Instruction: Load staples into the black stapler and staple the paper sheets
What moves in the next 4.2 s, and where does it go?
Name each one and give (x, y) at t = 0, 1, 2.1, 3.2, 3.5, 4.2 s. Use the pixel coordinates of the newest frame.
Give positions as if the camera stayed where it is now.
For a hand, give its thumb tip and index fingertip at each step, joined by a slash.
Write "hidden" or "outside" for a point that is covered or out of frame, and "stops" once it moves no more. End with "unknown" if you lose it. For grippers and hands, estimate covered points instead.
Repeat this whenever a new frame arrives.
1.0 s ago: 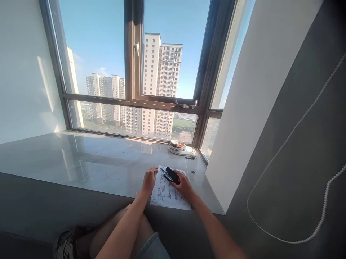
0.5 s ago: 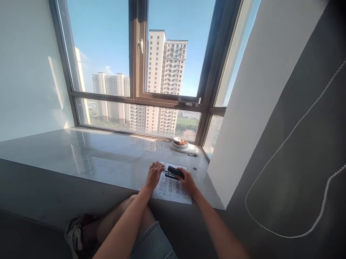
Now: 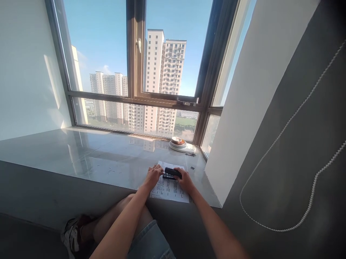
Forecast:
left hand: (163, 172)/(164, 173) (162, 172)/(164, 173) (163, 177)/(164, 165) (154, 173)/(154, 171) (153, 167)/(155, 167) (151, 166)/(154, 167)
right hand: (175, 177)/(173, 170) (176, 177)/(173, 170) (173, 177)/(171, 170) (187, 168)/(188, 167) (177, 165)/(177, 163) (158, 165)/(158, 158)

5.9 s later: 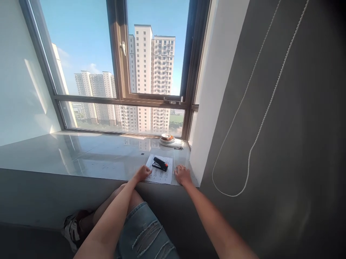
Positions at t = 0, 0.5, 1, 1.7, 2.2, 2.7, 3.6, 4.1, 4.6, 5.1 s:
black stapler: (160, 164) (160, 164) (160, 164) (160, 164) (160, 164) (160, 164) (160, 164) (160, 164) (163, 169) (173, 151)
left hand: (154, 170)/(145, 171) (149, 165)/(139, 166) (147, 162)/(137, 164) (140, 158)/(134, 165) (139, 157)/(139, 157) (152, 163)/(151, 168) (157, 153)/(158, 154) stops

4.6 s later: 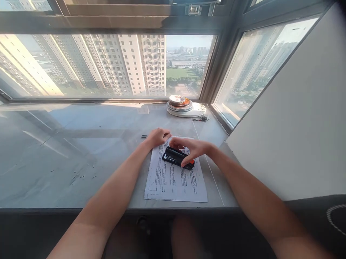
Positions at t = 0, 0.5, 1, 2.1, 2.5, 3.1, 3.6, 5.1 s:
black stapler: (178, 158) (189, 125) (187, 129) (188, 131) (187, 130) stops
left hand: (170, 137)/(168, 140) (171, 137)/(171, 138) (170, 137)/(172, 137) stops
right hand: (182, 167)/(172, 151) (193, 124)/(189, 118) (188, 128)/(181, 123) (197, 120)/(190, 120) (195, 120)/(189, 122) (183, 127)/(180, 124) (181, 129)/(177, 126) (178, 130)/(177, 127)

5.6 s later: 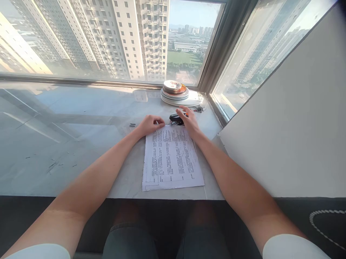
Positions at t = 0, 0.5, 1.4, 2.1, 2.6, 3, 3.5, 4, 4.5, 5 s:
black stapler: (177, 119) (177, 118) (176, 118) (169, 120) (174, 115) (171, 118) (169, 121) (170, 124) stops
left hand: (164, 125)/(165, 126) (165, 125)/(165, 125) (164, 124)/(164, 125) (159, 122)/(162, 123) (163, 125)/(165, 119) (161, 123)/(163, 122) (159, 112)/(163, 112) (160, 109)/(166, 118) (153, 105)/(164, 117) (146, 101)/(160, 113)
right hand: (176, 111)/(178, 107) (171, 116)/(179, 107) (172, 121)/(170, 115) (166, 120)/(166, 112) (172, 115)/(173, 107) (168, 118)/(169, 110) (166, 121)/(166, 112) (179, 108)/(174, 117) (178, 109)/(178, 121) (167, 123)/(169, 120)

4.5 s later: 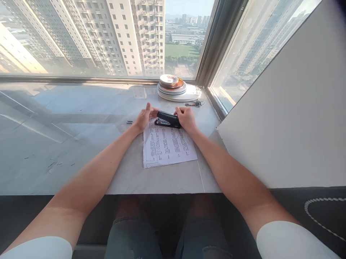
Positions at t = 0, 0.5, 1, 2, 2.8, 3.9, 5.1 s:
black stapler: (168, 119) (167, 119) (166, 112) (166, 111) (170, 109) (164, 131) (164, 131)
strip of staples: hidden hidden hidden hidden hidden (161, 117) (199, 114)
left hand: (149, 101)/(161, 113) (141, 97)/(157, 109) (148, 102)/(159, 108) (148, 103)/(157, 108) (150, 105)/(156, 109) (163, 119)/(161, 124) (133, 122)/(131, 118)
right hand: (175, 104)/(175, 116) (164, 119)/(166, 116) (168, 117)/(160, 108) (167, 117)/(158, 112) (170, 112)/(169, 103) (163, 118)/(160, 118) (178, 108)/(174, 111)

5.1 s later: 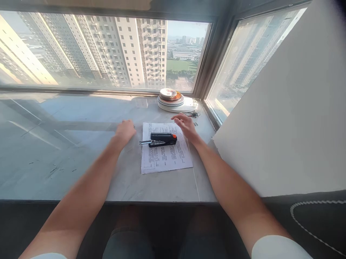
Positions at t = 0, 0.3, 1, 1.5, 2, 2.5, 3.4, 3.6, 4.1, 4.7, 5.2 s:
black stapler: (163, 140) (161, 139) (170, 126) (170, 126) (169, 126) (170, 126) (169, 126) (170, 126) (170, 126) (169, 129) (183, 114)
strip of staples: hidden hidden (156, 122) (155, 121) (147, 116) (148, 116) (154, 126) (154, 126) hidden hidden hidden
left hand: (134, 130)/(132, 127) (137, 125)/(135, 122) (157, 124)/(159, 123) (158, 123)/(159, 121) (149, 117)/(152, 114) (150, 117)/(152, 114) (159, 128)/(160, 125) (159, 128)/(160, 125) (159, 128)/(159, 122) (162, 130)/(160, 127) (155, 127)/(156, 125)
right hand: (176, 119)/(172, 121) (162, 144)/(163, 140) (169, 129)/(174, 129) (168, 129)/(173, 129) (167, 129)/(173, 129) (168, 129)/(173, 128) (168, 129)/(174, 129) (168, 129)/(173, 129) (169, 128)/(174, 128) (169, 132)/(170, 129) (183, 116)/(183, 112)

